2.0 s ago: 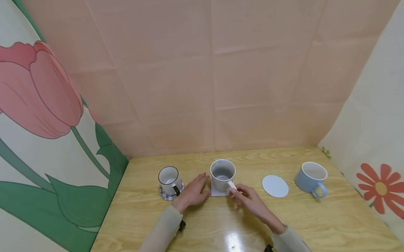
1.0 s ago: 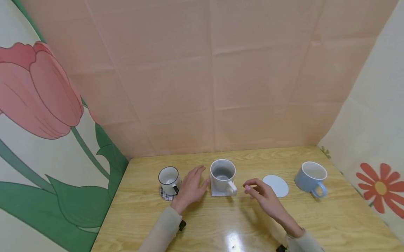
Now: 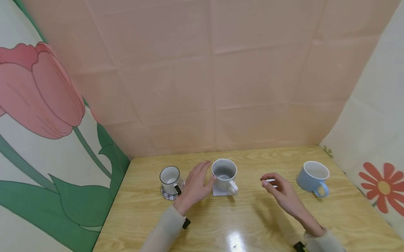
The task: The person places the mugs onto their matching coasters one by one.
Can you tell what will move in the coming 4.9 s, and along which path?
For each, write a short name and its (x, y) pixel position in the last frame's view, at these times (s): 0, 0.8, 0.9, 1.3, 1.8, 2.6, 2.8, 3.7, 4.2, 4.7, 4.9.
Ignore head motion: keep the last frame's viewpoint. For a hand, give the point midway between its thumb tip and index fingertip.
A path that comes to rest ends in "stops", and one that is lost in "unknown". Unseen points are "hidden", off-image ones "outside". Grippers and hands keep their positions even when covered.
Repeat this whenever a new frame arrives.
left hand: (222, 169) (230, 168) (231, 168) (237, 166) (245, 166) (259, 165) (265, 167) (277, 174) (280, 178) (281, 182) (280, 183)
right hand: (269, 180) (283, 175) (285, 175) (291, 173) (301, 172) (320, 173) (324, 174) (336, 179) (337, 183) (334, 188) (333, 188)

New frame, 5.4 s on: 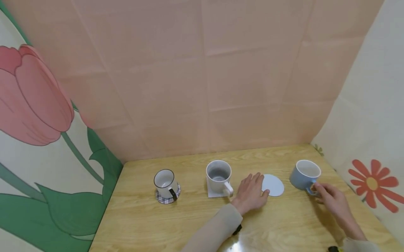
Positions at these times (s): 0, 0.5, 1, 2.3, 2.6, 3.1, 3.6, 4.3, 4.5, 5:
blue mug with white interior: (305, 175) (305, 175) (305, 175) (307, 175) (308, 174) (309, 172) (305, 172) (298, 171) (297, 170) (292, 171)
right hand: (323, 186) (320, 187) (318, 187) (324, 188) (325, 188) (327, 186) (324, 186) (320, 186) (318, 186) (314, 185)

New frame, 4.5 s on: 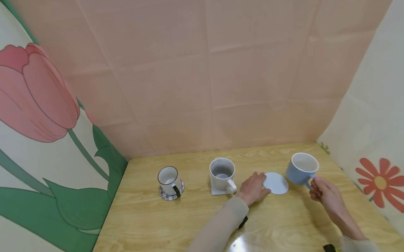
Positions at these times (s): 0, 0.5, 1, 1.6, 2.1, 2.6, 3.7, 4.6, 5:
blue mug with white interior: (302, 169) (297, 169) (293, 169) (289, 170) (286, 171) (284, 171) (281, 173) stops
right hand: (323, 185) (319, 184) (314, 183) (310, 184) (308, 185) (307, 186) (300, 187) (298, 187) (297, 187)

